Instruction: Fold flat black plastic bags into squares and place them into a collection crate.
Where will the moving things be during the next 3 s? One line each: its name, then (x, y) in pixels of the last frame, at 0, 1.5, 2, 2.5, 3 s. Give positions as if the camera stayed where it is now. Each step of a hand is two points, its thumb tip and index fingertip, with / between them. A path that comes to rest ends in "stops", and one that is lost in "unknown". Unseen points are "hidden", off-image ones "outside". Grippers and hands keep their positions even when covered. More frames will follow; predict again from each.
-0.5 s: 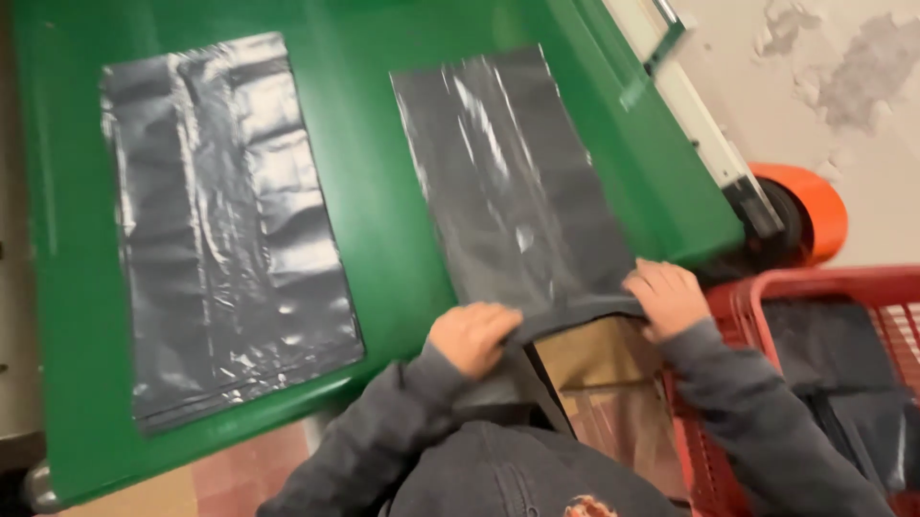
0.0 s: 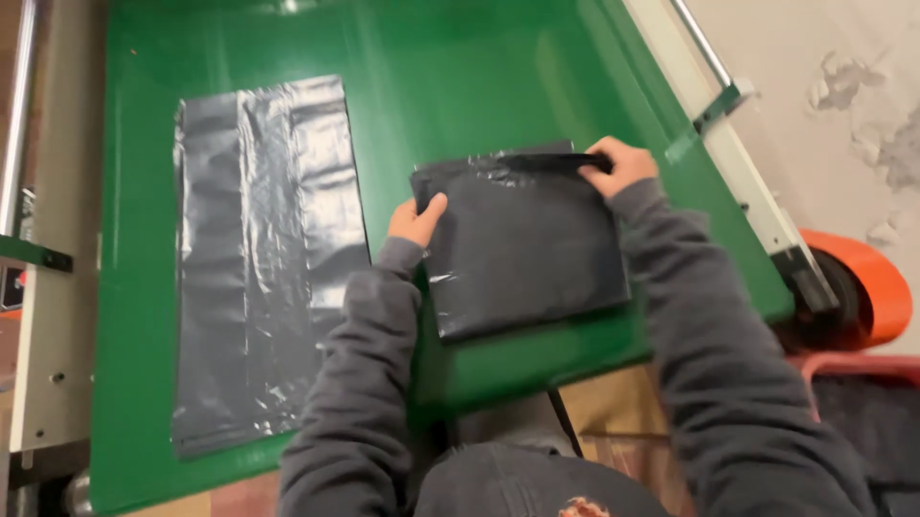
black plastic bag: (522, 241) (501, 281) (516, 297) (533, 306) (532, 281)
left hand: (441, 202)/(444, 212) (410, 259)/(416, 258) (469, 361)/(466, 355) (497, 286)/(483, 289) (481, 290)/(476, 274)
right hand: (582, 170)/(591, 156) (578, 304)/(565, 293) (491, 367)/(476, 336) (565, 317)/(552, 312) (487, 305)/(482, 267)

